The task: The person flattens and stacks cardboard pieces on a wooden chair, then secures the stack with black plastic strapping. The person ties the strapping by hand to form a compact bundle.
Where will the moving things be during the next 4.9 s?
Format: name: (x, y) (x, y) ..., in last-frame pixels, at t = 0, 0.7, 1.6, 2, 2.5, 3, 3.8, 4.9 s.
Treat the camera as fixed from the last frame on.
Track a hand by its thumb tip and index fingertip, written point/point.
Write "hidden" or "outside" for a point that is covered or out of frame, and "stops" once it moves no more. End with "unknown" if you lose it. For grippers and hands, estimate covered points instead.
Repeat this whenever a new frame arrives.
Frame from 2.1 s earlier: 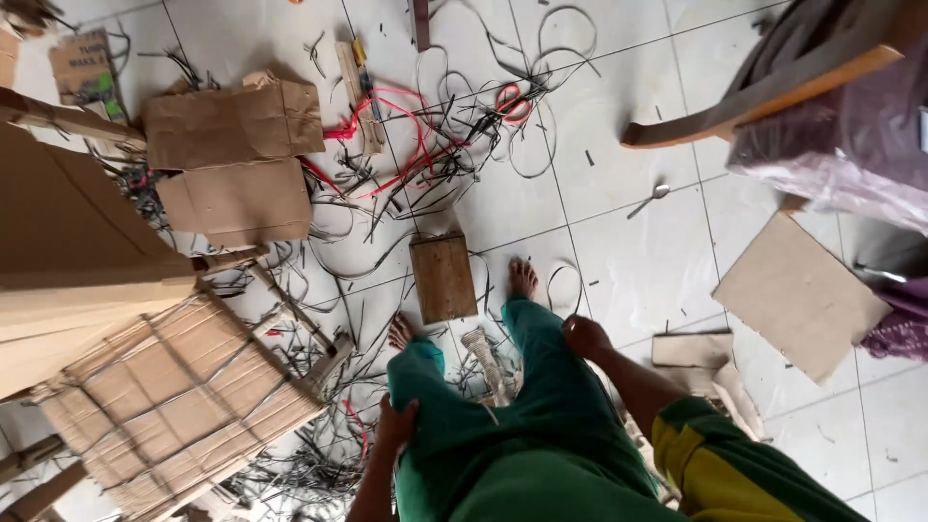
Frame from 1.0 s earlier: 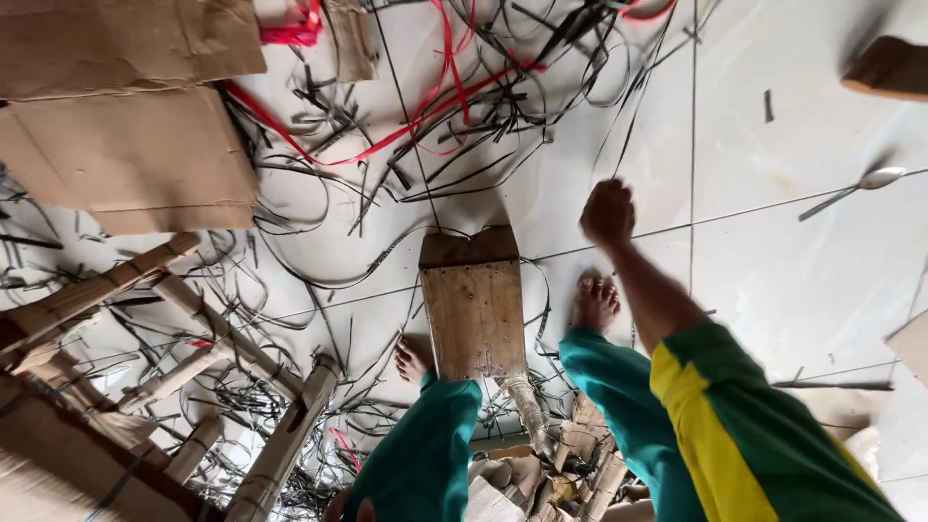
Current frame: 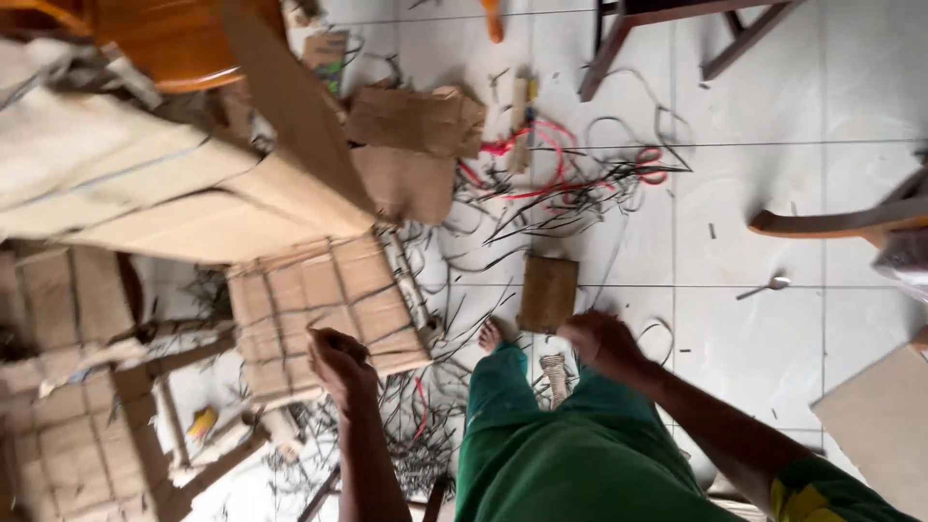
black plastic strap: (464, 336) (441, 388) (216, 454) (43, 509) outside outside outside outside
left hand: (311, 332)/(345, 345) (206, 521)/(231, 520) (75, 476)/(89, 490) (125, 435)/(142, 445) (23, 431)/(65, 425) (3, 392)/(28, 392) outside outside
right hand: (570, 337)/(571, 341) (646, 252)/(639, 236) (426, 353)/(435, 351) (133, 488)/(169, 430) (131, 448)/(133, 457) (178, 415)/(176, 422) outside outside

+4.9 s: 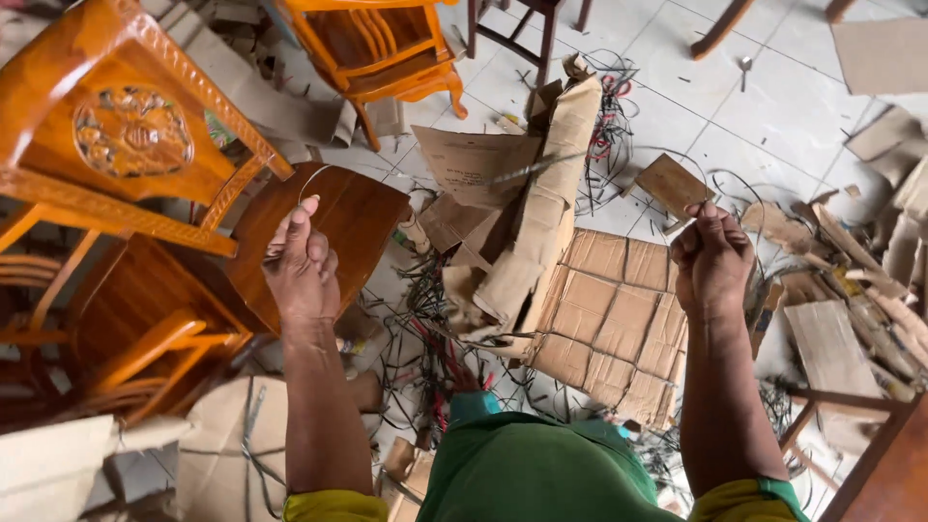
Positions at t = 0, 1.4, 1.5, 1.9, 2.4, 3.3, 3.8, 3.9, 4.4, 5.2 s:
black plastic strap: (529, 170) (520, 103) (525, 91) (532, 29) (512, 138) (502, 293) (497, 288) (496, 279) (471, 303) (502, 348)
brown cardboard sheet: (486, 171) (486, 171) (486, 171) (486, 171) (486, 171) (517, 253) (515, 248) (516, 246) (517, 255) (525, 275)
left hand: (299, 213)/(313, 203) (363, 83)/(369, 78) (367, 74)/(373, 69) (391, 60)/(396, 58) (411, 146)/(417, 151) (490, 265)/(497, 279) (487, 269)/(491, 280) (486, 263)/(489, 274) (447, 264)/(452, 275) (495, 326)/(503, 312)
right hand: (714, 205)/(693, 212) (649, 121)/(632, 123) (655, 112)/(639, 113) (658, 93)/(643, 99) (621, 198)/(619, 201) (527, 338)/(561, 335) (497, 372)/(541, 364) (494, 377)/(535, 370) (512, 353)/(525, 348) (510, 378)/(505, 364)

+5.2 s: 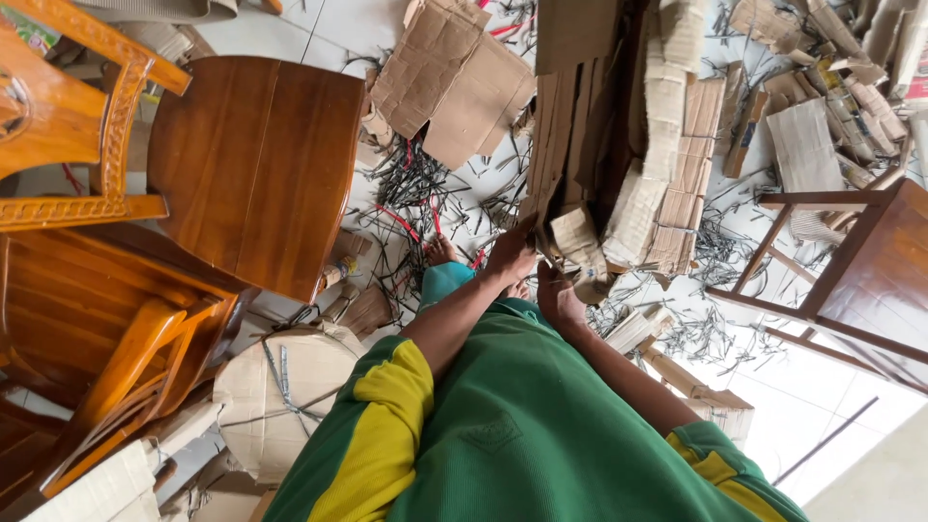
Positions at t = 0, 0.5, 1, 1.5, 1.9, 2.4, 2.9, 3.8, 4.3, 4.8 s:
black plastic strap: (539, 249) (533, 294) (544, 297) (555, 305) (591, 298) (614, 247) (619, 222) (645, 170) (620, 166) (615, 153)
brown cardboard sheet: (548, 160) (541, 136) (629, 169) (586, 162) (617, 163) (620, 144) (631, 117) (670, 23) (684, 24) (655, 58)
left hand: (537, 233)/(539, 213) (560, 269)/(542, 261) (597, 256)/(560, 277) (542, 257)/(533, 245) (573, 246)/(551, 255) (577, 246)/(560, 264) (598, 225)/(576, 233) (622, 145)/(608, 152) (631, 135)/(623, 164) (622, 163)/(617, 176)
right hand: (547, 274)/(540, 261) (548, 282)/(558, 258) (565, 315)/(563, 300) (665, 343)/(658, 342) (727, 342)/(720, 344) (694, 283)/(687, 288) (713, 251)/(705, 254) (821, 194)/(811, 202) (827, 246)/(814, 254) (699, 143)/(705, 120)

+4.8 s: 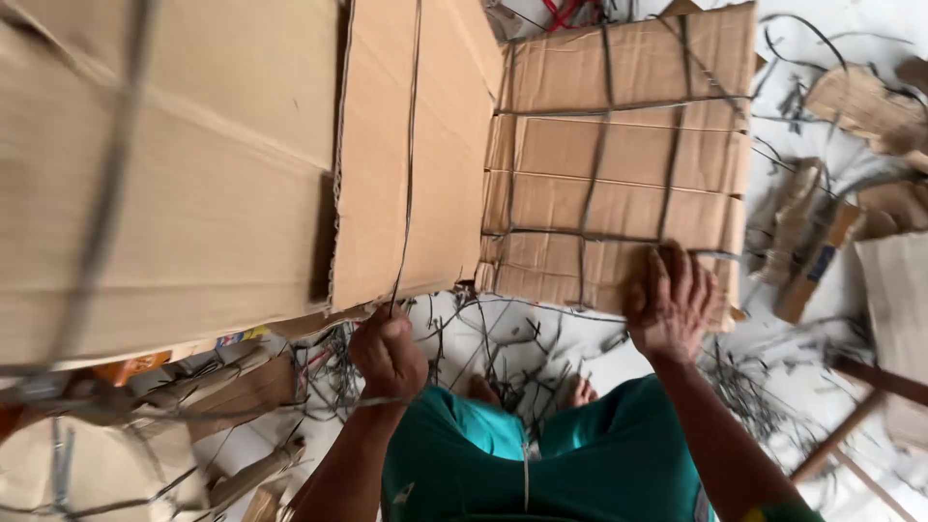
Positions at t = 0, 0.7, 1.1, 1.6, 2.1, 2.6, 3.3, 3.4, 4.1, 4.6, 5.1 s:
black plastic strap: (396, 297) (404, 302) (398, 313) (419, 386) (421, 383) (396, 337) (382, 350) (384, 347) (376, 360) (380, 306) (386, 268)
brown cardboard sheet: (406, 145) (397, 317) (359, 357) (338, 408) (367, 362) (365, 358) (362, 388) stops
left hand: (383, 324)/(408, 336) (401, 320)/(422, 330) (401, 340)/(420, 339) (351, 361)/(422, 344) (382, 328)/(443, 313) (385, 313)/(424, 326) (353, 328)/(405, 332) (359, 329)/(410, 327) (363, 341)/(377, 338) (375, 358)/(395, 346) (383, 328)/(403, 313)
right hand: (639, 288)/(655, 251) (550, 301)/(524, 287) (406, 274)/(393, 276) (474, 400)/(462, 418) (445, 474)/(438, 468) (445, 483)/(448, 469) (413, 363)/(404, 357) (420, 360)/(420, 365) (404, 404)/(406, 402) (379, 224)/(385, 227) (421, 131)/(394, 113)

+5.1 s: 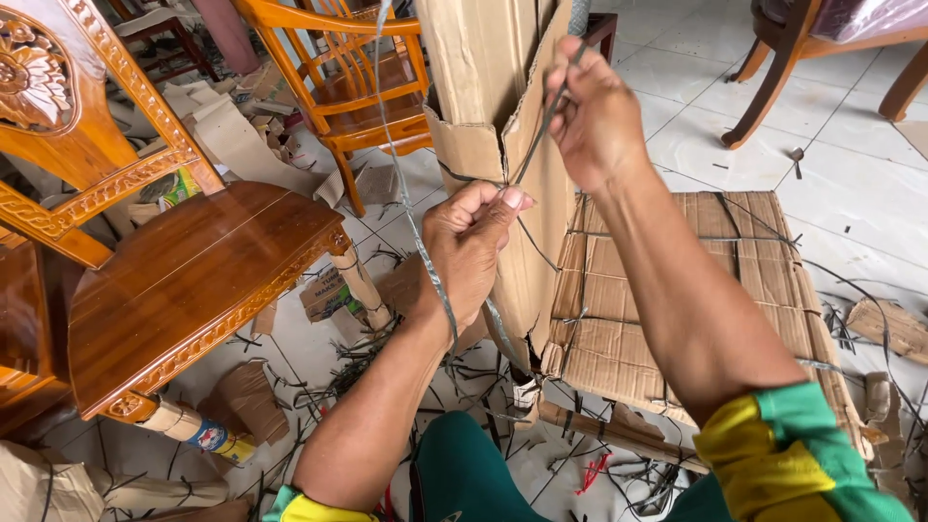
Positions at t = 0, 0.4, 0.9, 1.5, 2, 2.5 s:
black plastic strap: (515, 181) (506, 186) (508, 189) (504, 190) (527, 197) (531, 206)
left hand: (516, 191)/(529, 205) (517, 190)/(526, 202) (504, 191)/(517, 196) (490, 193)/(501, 178) (520, 204)/(526, 195) (536, 205)/(539, 232)
right hand: (576, 72)/(563, 50) (522, 228)/(517, 232) (522, 207)/(518, 188) (527, 194)/(527, 193) (552, 188)/(543, 191) (527, 209)/(529, 224)

